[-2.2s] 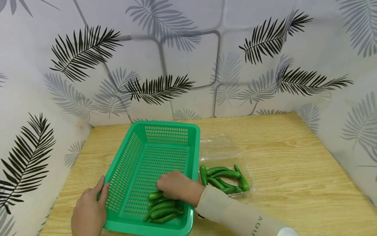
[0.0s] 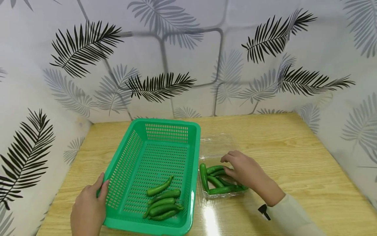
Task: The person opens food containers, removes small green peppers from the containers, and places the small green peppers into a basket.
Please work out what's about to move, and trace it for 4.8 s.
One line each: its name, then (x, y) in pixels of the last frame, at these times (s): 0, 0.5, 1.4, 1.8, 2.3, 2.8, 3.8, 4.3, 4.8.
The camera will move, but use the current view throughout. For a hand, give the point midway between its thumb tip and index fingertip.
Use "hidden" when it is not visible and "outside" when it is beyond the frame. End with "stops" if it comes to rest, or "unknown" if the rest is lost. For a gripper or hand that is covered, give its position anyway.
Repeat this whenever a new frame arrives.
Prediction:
small green pepper: (220, 173) (224, 173) (223, 163) (211, 157) (174, 167) (163, 174) (161, 191) (162, 190) (166, 188)
right hand: (221, 163) (223, 170) (225, 162) (211, 157) (180, 165) (170, 170) (170, 181) (170, 181) (165, 169)

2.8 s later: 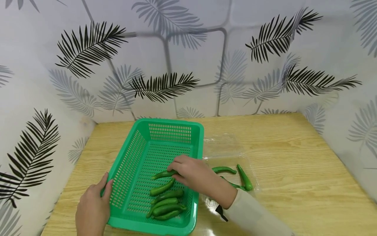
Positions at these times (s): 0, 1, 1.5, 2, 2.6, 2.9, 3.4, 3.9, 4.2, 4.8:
small green pepper: (167, 174) (165, 191) (166, 190) (169, 188) stops
right hand: (173, 170) (173, 181) (173, 181) (168, 169) (195, 162) (212, 160) (224, 163) (217, 168) (218, 168) (225, 160)

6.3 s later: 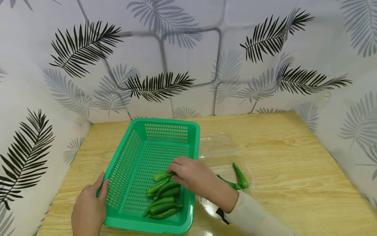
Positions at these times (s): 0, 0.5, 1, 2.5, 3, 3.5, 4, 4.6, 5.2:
small green pepper: (164, 175) (159, 189) (161, 197) (166, 195) stops
small green pepper: (215, 180) (215, 180) (215, 180) (215, 180) (215, 180) (212, 179) (214, 172) (219, 158) (186, 167)
right hand: (173, 171) (169, 181) (171, 187) (206, 164) (215, 172) (211, 175) (211, 170) (217, 157) (188, 164)

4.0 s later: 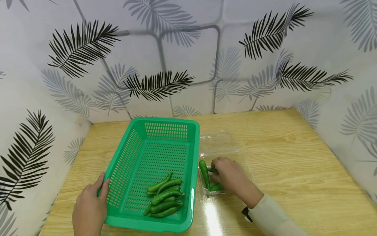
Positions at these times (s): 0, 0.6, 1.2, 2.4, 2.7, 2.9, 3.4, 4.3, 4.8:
small green pepper: (214, 170) (219, 157) (186, 166) (156, 210) (154, 213) (155, 214) (151, 213) (165, 213) (165, 213)
right hand: (211, 169) (217, 156) (187, 163) (164, 201) (166, 206) (166, 206) (158, 202) (189, 173) (216, 171)

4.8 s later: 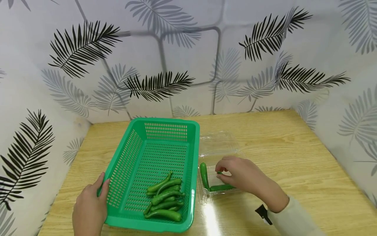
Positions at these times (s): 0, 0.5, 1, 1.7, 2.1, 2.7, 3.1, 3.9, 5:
small green pepper: (223, 187) (222, 187) (221, 186) (213, 166) (192, 162) (165, 172) (159, 174) (158, 180) (160, 178)
right hand: (216, 172) (222, 181) (221, 183) (213, 165) (193, 161) (170, 168) (164, 170) (166, 175) (174, 160)

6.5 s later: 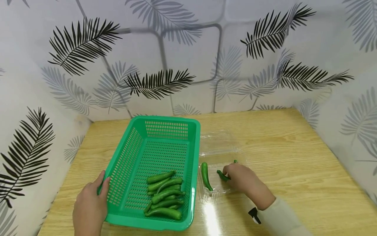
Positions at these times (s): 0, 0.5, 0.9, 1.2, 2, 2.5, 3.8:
small green pepper: (225, 177) (224, 173) (224, 160) (218, 156) (174, 164) (170, 163) (165, 167)
right hand: (222, 174) (223, 170) (221, 158) (216, 154) (176, 161) (172, 160) (170, 164)

